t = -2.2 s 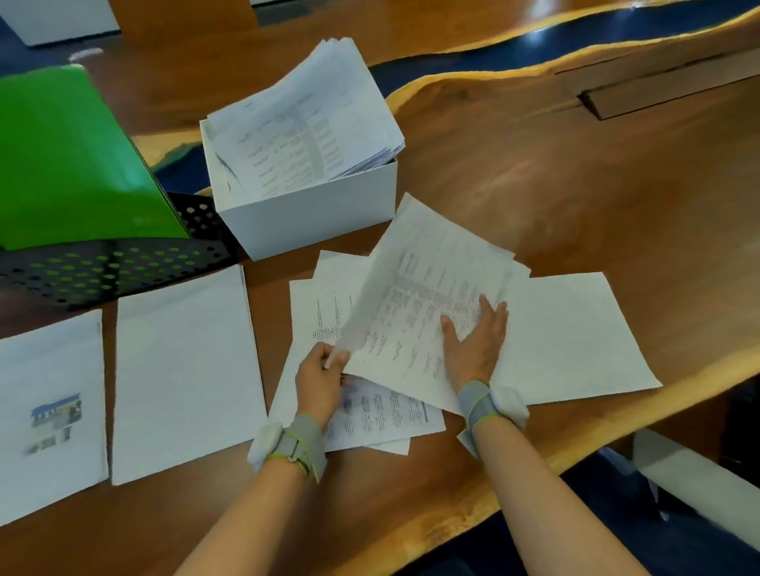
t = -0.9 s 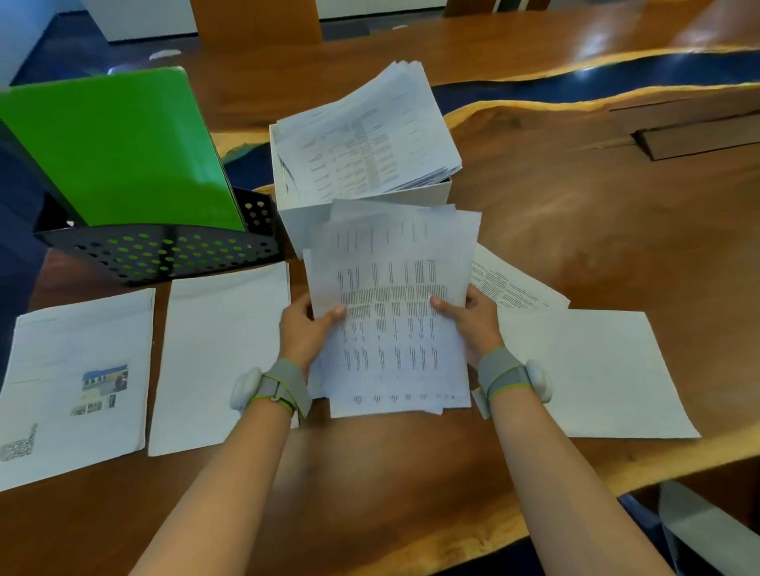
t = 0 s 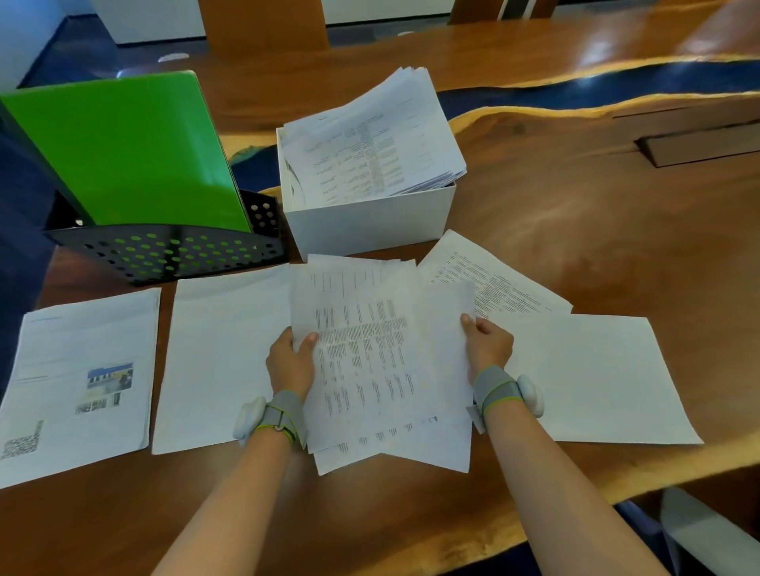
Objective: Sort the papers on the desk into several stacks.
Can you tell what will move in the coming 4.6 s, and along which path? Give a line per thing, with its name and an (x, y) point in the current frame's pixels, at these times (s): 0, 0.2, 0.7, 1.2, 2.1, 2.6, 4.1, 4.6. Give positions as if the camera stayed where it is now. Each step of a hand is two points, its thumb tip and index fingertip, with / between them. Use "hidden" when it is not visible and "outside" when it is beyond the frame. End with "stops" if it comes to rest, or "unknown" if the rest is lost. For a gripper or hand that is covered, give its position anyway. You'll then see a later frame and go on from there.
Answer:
stack of printed table sheets: (362, 354) (365, 338) (378, 232) (377, 273) (330, 356) (308, 366) (404, 322) (404, 322)
blank white sheet: (437, 380) (397, 391) (397, 391) (397, 391) (397, 391) (418, 352) (534, 314) (555, 317)
blank white sheet: (596, 378) (596, 378) (596, 378) (596, 378) (596, 378) (596, 378) (681, 356) (679, 361)
left hand: (312, 331)/(311, 331) (314, 312)/(313, 306) (334, 245)/(322, 225) (339, 252)/(334, 240) (290, 353)/(286, 351) (275, 361)/(271, 359) (475, 314)/(445, 290) (492, 315)/(467, 310)
right hand: (462, 314)/(461, 326) (431, 303)/(482, 294) (412, 237)/(426, 220) (409, 249)/(425, 239) (402, 330)/(409, 321) (414, 344)/(429, 325) (581, 310)/(599, 298) (589, 309)/(611, 292)

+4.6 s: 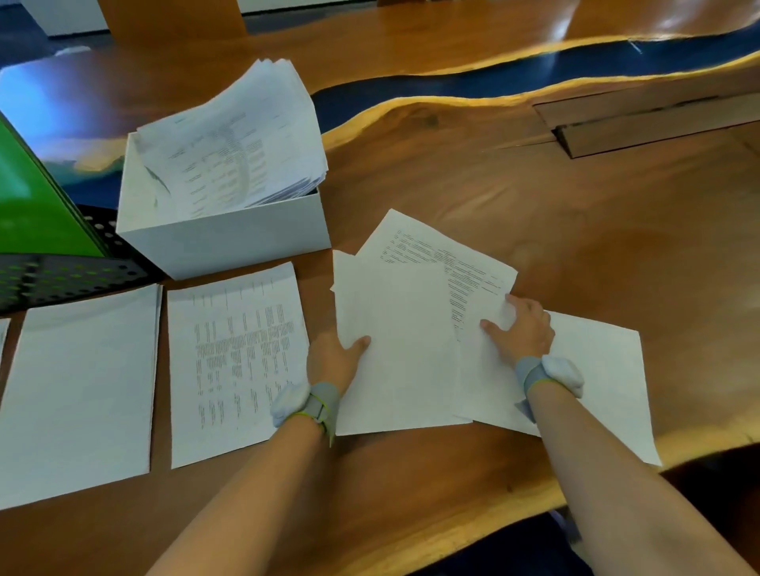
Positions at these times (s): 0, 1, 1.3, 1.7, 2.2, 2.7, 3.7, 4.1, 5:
stack of printed table sheets: (235, 360) (235, 360) (235, 360) (235, 360) (235, 360) (235, 360) (235, 360) (235, 360) (204, 375)
blank white sheet: (398, 344) (398, 364) (363, 343) (351, 351) (346, 350) (260, 357) (85, 441) (77, 403) (76, 395)
blank white sheet: (564, 374) (473, 400) (387, 432) (385, 437) (388, 426) (297, 274) (127, 527) hidden hidden
sheet with dense printed text: (445, 271) (445, 271) (436, 284) (419, 302) (412, 291) (394, 292) (262, 353) (263, 354) (252, 360)
left hand: (366, 333)/(347, 327) (364, 356)/(349, 339) (319, 341)/(302, 329) (307, 350)/(289, 338) (303, 350)/(291, 339) (213, 372)/(206, 361) (13, 466)/(12, 448) (11, 414)/(3, 403) (201, 397)/(177, 370)
right hand: (481, 320)/(507, 299) (445, 282)/(446, 281) (446, 290)/(453, 282) (431, 309)/(478, 298) (446, 299)/(449, 306) (415, 316)/(416, 317) (262, 372)/(285, 364) (286, 363)/(302, 338) (299, 358)/(308, 371)

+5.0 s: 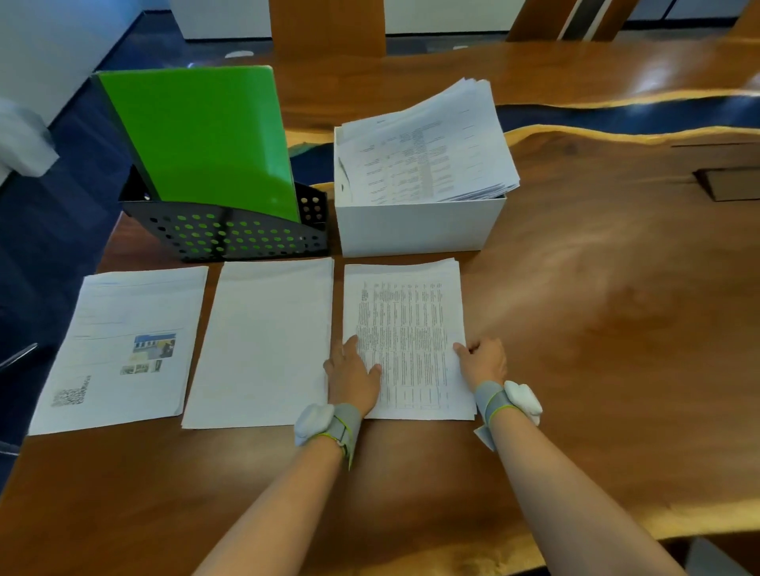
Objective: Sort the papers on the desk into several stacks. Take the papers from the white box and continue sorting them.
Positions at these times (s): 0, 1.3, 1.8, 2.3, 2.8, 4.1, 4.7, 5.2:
stack of printed table sheets: (406, 338) (584, 307) (587, 308) (565, 309) stops
sheet with dense printed text: (406, 338) (580, 309) (586, 308) (565, 309) stops
thin bundle of printed sheets: (423, 150) (423, 150) (423, 150) (423, 150) (423, 150) (439, 147) (445, 156) (417, 275)
left hand: (375, 360)/(351, 333) (525, 352)/(521, 307) (407, 316)/(397, 297) (305, 364)/(275, 338) (381, 231)/(361, 210) (467, 138)/(464, 153) (484, 180)/(469, 159) (453, 200)/(417, 169)
right hand: (458, 343)/(467, 356) (568, 324)/(596, 307) (490, 310)/(515, 285) (388, 344)/(399, 311) (482, 218)/(510, 212) (528, 126)/(516, 138) (507, 179)/(506, 167) (494, 237)/(486, 224)

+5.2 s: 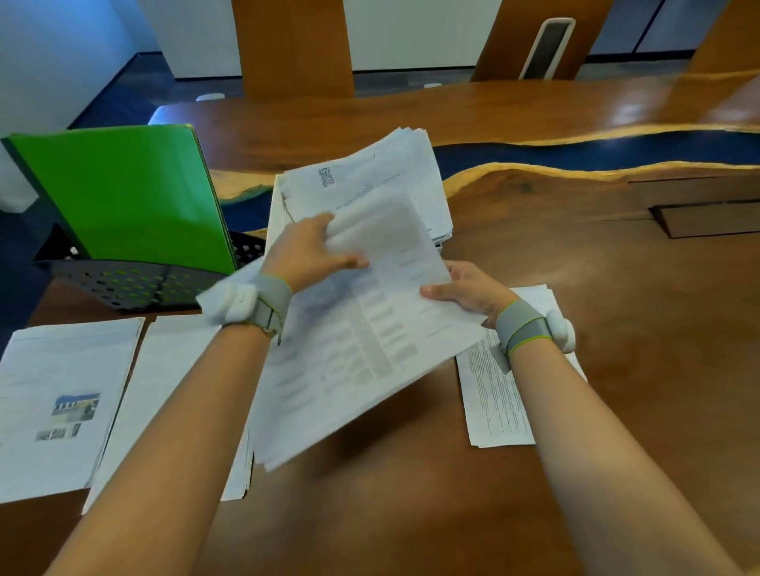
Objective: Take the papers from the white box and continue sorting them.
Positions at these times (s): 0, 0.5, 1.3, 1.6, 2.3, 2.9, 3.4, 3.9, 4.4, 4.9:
thin bundle of printed sheets: (356, 327) (359, 444) (355, 437) (355, 437) (355, 437) (355, 437) (355, 437) hidden hidden hidden
thick bundle of printed sheets: (368, 172) (368, 172) (378, 181) (381, 181) (364, 153) (313, 226) (354, 454) (363, 458) (370, 546) (370, 546)
table sheet with dark stripe: hidden hidden hidden hidden (364, 178) (326, 226) (351, 460) (357, 469) (300, 451) (329, 466)
sheet with blue and yellow pictures and QR code: hidden hidden hidden hidden hidden hidden hidden hidden (389, 438) (409, 422)
left hand: (369, 259)/(339, 225) (322, 394)/(305, 388) (394, 181)/(378, 153) (399, 174)/(383, 139) (356, 130)/(353, 126) (276, 132)/(261, 118) (309, 355)/(290, 341) (333, 441)/(302, 412) (274, 411)/(260, 410) (296, 429)/(279, 412)
right hand: (421, 292)/(414, 279) (426, 331)/(423, 329) (422, 213)/(442, 191) (428, 211)/(449, 190) (413, 191)/(468, 173) (404, 162)/(414, 152) (406, 367)/(416, 353) (393, 432)/(422, 393) (426, 408)/(436, 383) (396, 410)/(403, 393)

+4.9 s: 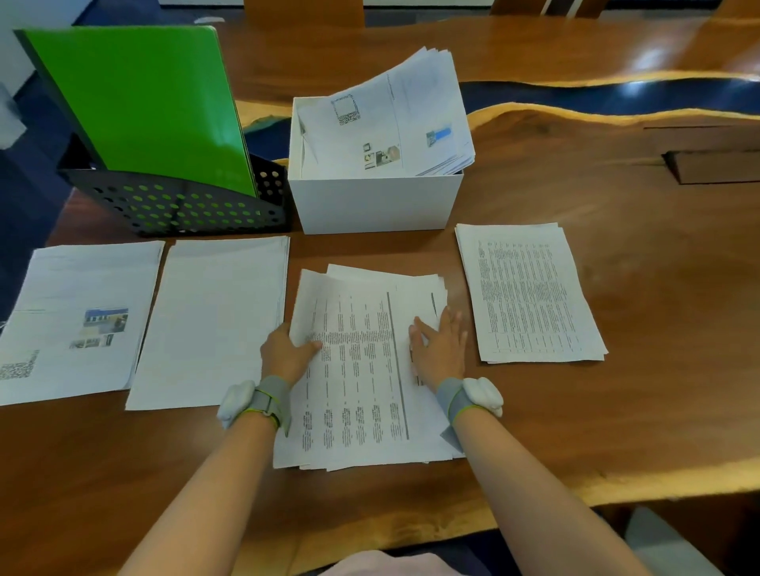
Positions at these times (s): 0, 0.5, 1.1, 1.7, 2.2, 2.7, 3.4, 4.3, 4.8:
table sheet with dark stripe: (356, 366) (344, 336) (374, 346) (454, 298) (497, 301) (503, 298) (533, 292) stops
sheet with blue and yellow pictures and QR code: (425, 338) (423, 381) (316, 394) (402, 342) (415, 337) (417, 337) (271, 323) (48, 319) (61, 323)
left hand: (321, 341)/(302, 328) (316, 310)/(307, 304) (338, 318)/(334, 312) (374, 295)/(364, 294) (380, 297)/(367, 300) (377, 292)/(364, 296) (227, 319)/(220, 321) (90, 321)/(86, 304) (128, 339)/(115, 313)
right hand: (413, 327)/(419, 315) (409, 306)/(427, 303) (424, 318)/(442, 319) (534, 284)/(529, 286) (581, 276)/(581, 287) (523, 263)/(543, 261) (332, 301)/(334, 307) (125, 296)/(129, 298) (179, 333)/(199, 299)

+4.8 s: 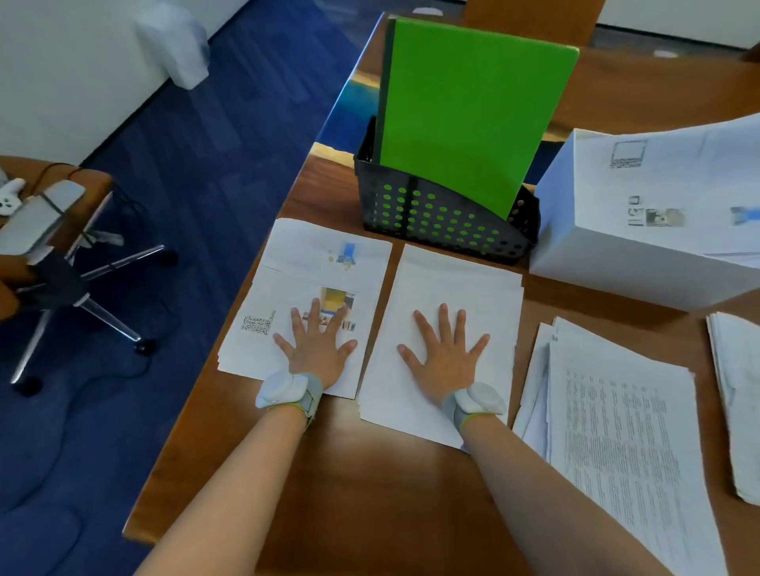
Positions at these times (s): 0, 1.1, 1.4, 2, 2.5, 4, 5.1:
sheet with blue and yellow pictures and QR code: (309, 304) (325, 321) stops
few sheets with dense table text: (627, 445) (608, 460) (613, 458) (608, 420) (594, 420) (584, 406) outside
left hand: (352, 335)/(341, 303) (564, 425)/(547, 407) (582, 424)/(568, 398) (569, 391)/(558, 380) (524, 379)/(528, 385) (518, 368)/(501, 364) (758, 389)/(739, 370)
right hand: (401, 345)/(418, 312) (636, 429)/(648, 407) (615, 428)/(638, 404) (694, 420)/(700, 416) (698, 444)/(685, 442) (702, 427)/(697, 437) outside

